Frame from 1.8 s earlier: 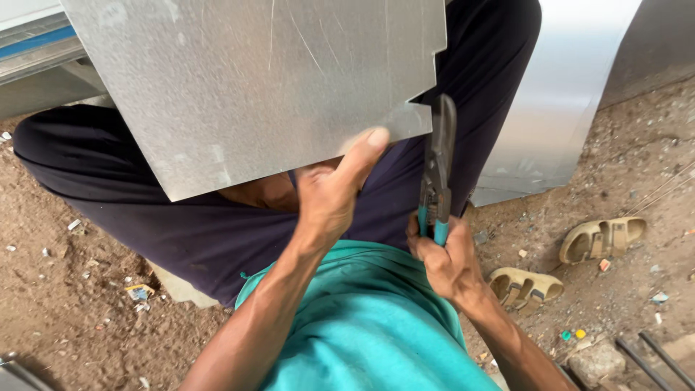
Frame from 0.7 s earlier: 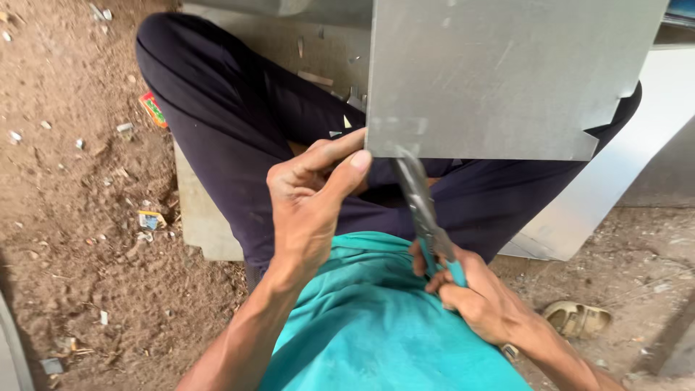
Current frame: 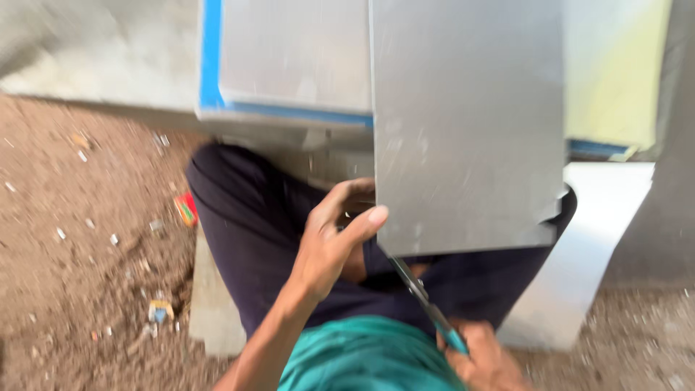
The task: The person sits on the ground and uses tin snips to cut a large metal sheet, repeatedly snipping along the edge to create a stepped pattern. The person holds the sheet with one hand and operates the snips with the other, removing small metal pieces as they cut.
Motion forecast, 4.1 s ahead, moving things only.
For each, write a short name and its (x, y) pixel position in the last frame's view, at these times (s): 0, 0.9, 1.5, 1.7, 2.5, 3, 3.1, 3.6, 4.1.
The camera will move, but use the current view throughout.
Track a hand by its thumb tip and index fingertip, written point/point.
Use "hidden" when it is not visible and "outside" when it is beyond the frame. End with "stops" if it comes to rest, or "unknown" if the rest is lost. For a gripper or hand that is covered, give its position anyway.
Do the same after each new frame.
tin snips with teal handles: (421, 295) (424, 264) (410, 246) (434, 260) (455, 263) (396, 238) (398, 236) (412, 260) (473, 260)
notched metal sheet: (469, 114) outside (616, 223) (596, 219) stops
large scratched metal sheet: (299, 49) (299, 49) (299, 49) (299, 49) (477, 105) (403, 100) (403, 105) (396, 129) (384, 153)
left hand: (382, 216)/(379, 187) (594, 325)/(608, 280) (564, 270)/(566, 232) (585, 308)/(581, 279) (344, 192)/(338, 182) (346, 191)/(348, 184) (343, 190)/(347, 184) (325, 159)/(330, 205) (458, 201)/(467, 208)
right hand: (451, 352)/(446, 339) (410, 317)/(399, 312) (411, 308)/(403, 307) (430, 322)/(423, 312) (474, 316)/(459, 309) (401, 305)/(387, 280) (401, 300)/(388, 283) (439, 315)/(422, 293) (460, 327)/(442, 281)

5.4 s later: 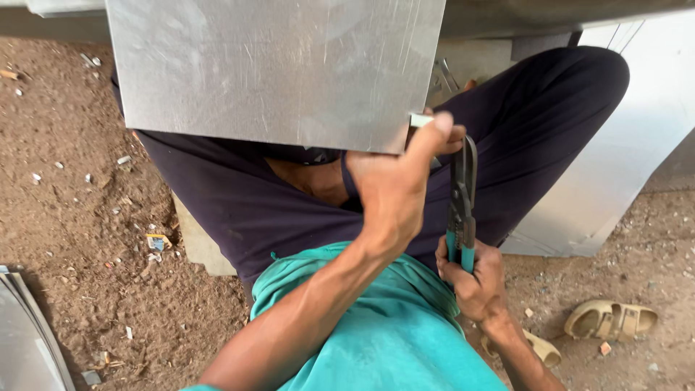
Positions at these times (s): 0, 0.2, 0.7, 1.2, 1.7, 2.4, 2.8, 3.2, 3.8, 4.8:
tin snips with teal handles: (463, 204) (491, 212) (461, 193) (460, 202) (360, 182) (347, 183) (447, 216) (434, 219) (416, 225) (445, 237)
large scratched metal sheet: (277, 60) (293, 56) (334, 68) (368, 66) (306, 16) (307, 38) (346, 68) (317, 63) (401, 48) (449, 46)
left hand: (451, 102)/(436, 102) (448, 136)/(435, 116) (523, 98)/(508, 91) (445, 133)/(442, 126) (241, 187)/(208, 135) (233, 183)/(205, 136) (365, 187)/(367, 169) (357, 185)/(342, 170) (238, 127)/(238, 112) (284, 59)/(308, 102)
right hand: (447, 263)/(440, 257) (468, 268)/(455, 255) (431, 268)/(419, 245) (426, 281)/(408, 258) (400, 257)/(363, 210) (382, 247)/(369, 223) (457, 283)/(443, 258) (446, 287)/(437, 259) (432, 299)/(413, 262) (472, 292)/(467, 285)

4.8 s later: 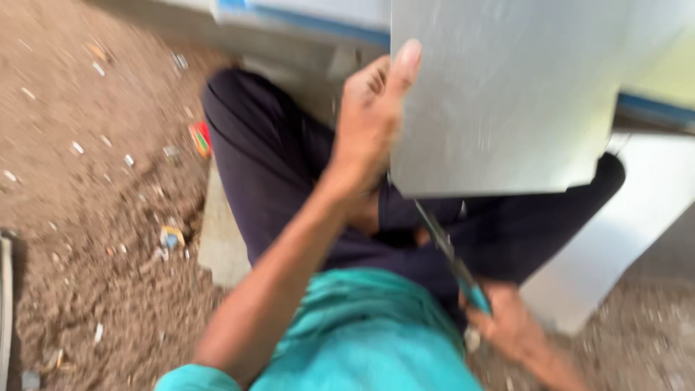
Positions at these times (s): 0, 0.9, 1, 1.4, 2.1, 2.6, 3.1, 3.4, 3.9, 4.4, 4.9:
tin snips with teal handles: (451, 255) (460, 202) (455, 185) (456, 179) (477, 240) (483, 243) (456, 214) (459, 220) (494, 229) (501, 227) (465, 253)
large scratched metal sheet: (505, 81) (535, 17) (506, 19) (472, 22) (519, 29) (538, 69) (549, 99) (557, 108) (443, 72) (443, 84) (453, 54)
left hand: (405, 48)/(404, 90) (371, 140)/(373, 127) (360, 141)/(360, 132) (352, 142)/(314, 146) (381, 16)/(402, 42) (446, 142)/(443, 148) (434, 158)/(438, 148) (481, 31)/(446, 83) (526, 152)/(516, 143) (523, 165)/(520, 155) (388, 81)/(375, 84)
right hand: (469, 310)/(465, 303) (495, 276)/(458, 236) (490, 252)/(458, 217) (508, 231)/(484, 212) (514, 279)/(513, 268) (493, 296)/(477, 273) (446, 281)/(433, 263) (450, 281)/(441, 274) (469, 288)/(453, 256) (479, 281)/(466, 268) (472, 318)/(449, 277)

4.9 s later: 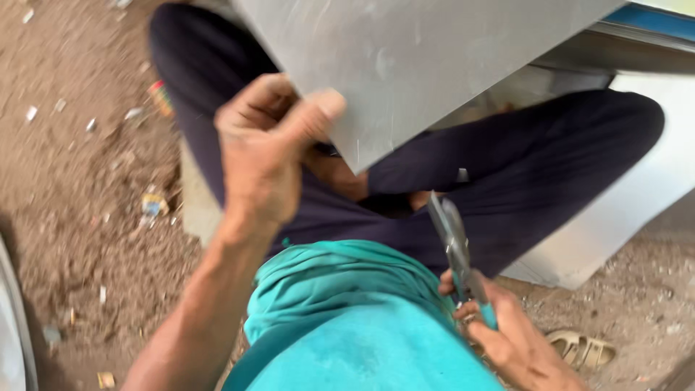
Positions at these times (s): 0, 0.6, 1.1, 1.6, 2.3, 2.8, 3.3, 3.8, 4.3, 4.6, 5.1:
tin snips with teal handles: (458, 255) (381, 198) (395, 202) (400, 199) (454, 228) (465, 224) (501, 221) (491, 215) (500, 207) (482, 219) (484, 212)
large scratched metal sheet: (418, 49) (346, 26) (341, 26) (348, 28) (416, 10) outside (391, 18) (429, 40) (428, 53) (426, 48) (420, 35)
small metal offcut strip: hidden (292, 120) (299, 136) (309, 140) (314, 121) (317, 105) hidden hidden hidden hidden hidden
left hand: (339, 90)/(327, 91) (292, 145)/(295, 142) (294, 148)/(300, 150) (308, 149)/(312, 150) (317, 101)/(310, 96) (310, 100)/(330, 68) (496, 156)/(483, 146) (531, 161)/(516, 153) (524, 171)/(507, 162) (530, 158)/(512, 149) (515, 155)/(497, 145)
right hand: (464, 328)/(442, 280) (399, 288)/(370, 229) (412, 276)/(392, 249) (412, 261)/(407, 255) (454, 287)/(444, 279) (452, 280)/(440, 270) (461, 287)/(452, 245) (452, 282)/(441, 234) (466, 271)/(452, 250) (448, 283)/(434, 245) (464, 287)/(448, 239)

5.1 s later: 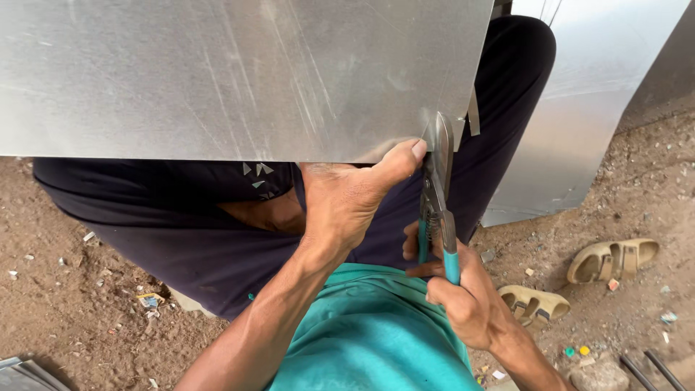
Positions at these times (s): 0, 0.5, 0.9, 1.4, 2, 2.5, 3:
tin snips with teal handles: (437, 198) (441, 204) (444, 225) (401, 202) (391, 178) (383, 204) (360, 166)
large scratched metal sheet: (250, 71) (242, 68) (218, 81) (178, 61) (163, 51) outside (642, 76)
small metal offcut strip: (474, 112) (471, 116) (451, 91) stops
left hand: (414, 147)/(399, 138) (444, 136)/(422, 115) (256, 145)/(258, 118) (243, 202)/(233, 157) (240, 203)/(214, 184) (355, 175)/(330, 136) (573, 195)/(573, 151)
right hand: (436, 289)/(411, 238) (436, 282)/(415, 261) (461, 284)/(436, 255) (431, 278)/(409, 231) (429, 237)/(433, 227) (378, 247)/(371, 233) (351, 231)/(345, 218)

